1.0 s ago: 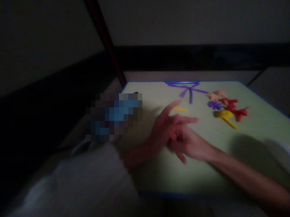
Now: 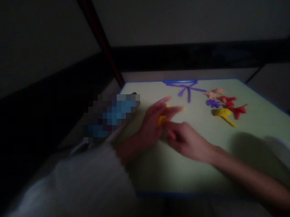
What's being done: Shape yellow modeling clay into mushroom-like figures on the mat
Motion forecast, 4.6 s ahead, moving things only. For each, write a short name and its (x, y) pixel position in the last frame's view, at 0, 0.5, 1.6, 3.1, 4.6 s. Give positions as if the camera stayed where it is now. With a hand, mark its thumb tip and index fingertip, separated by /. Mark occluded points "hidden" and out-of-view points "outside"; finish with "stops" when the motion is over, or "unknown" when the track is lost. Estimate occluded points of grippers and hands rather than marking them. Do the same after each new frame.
yellow clay mushroom cap: (162, 121) (168, 126) (164, 120) stops
left hand: (168, 105)/(171, 97) (177, 111)/(181, 103) (169, 107)/(173, 101) unknown
right hand: (171, 140)/(173, 140) (165, 147)/(172, 145) (170, 137)/(174, 140) (172, 136)/(173, 139) (170, 140)/(174, 141)

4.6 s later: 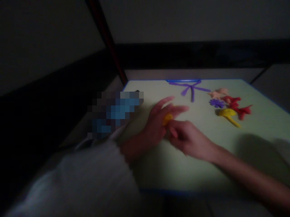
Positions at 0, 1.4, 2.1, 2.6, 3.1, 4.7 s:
yellow clay mushroom cap: (168, 119) (169, 118) (174, 122) (175, 125) (171, 121) (171, 121)
left hand: (174, 106)/(175, 98) (174, 108)/(175, 100) (179, 112)/(182, 103) unknown

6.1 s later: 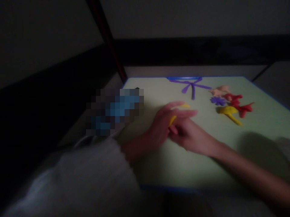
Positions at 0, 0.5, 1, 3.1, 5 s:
left hand: (180, 112)/(186, 105) (174, 110)/(180, 105) (178, 109)/(179, 103) (174, 108)/(181, 104) (175, 107)/(177, 100)

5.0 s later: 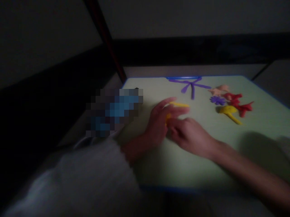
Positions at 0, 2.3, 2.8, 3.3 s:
yellow clay mushroom cap: (168, 118) (174, 124) stops
left hand: (174, 107)/(177, 100) (183, 117)/(188, 112) (183, 113)/(187, 103) (178, 111)/(183, 108)
right hand: (173, 133)/(173, 136) (173, 134)/(174, 137) (173, 139)/(177, 139) (174, 132)/(174, 135)

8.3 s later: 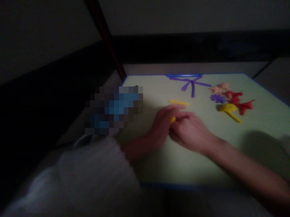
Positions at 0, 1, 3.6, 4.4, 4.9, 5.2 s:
right hand: (174, 128)/(174, 131) (173, 130)/(173, 133) (173, 131)/(173, 134) (175, 129)/(176, 133) (172, 134)/(174, 136) (172, 133)/(173, 136)

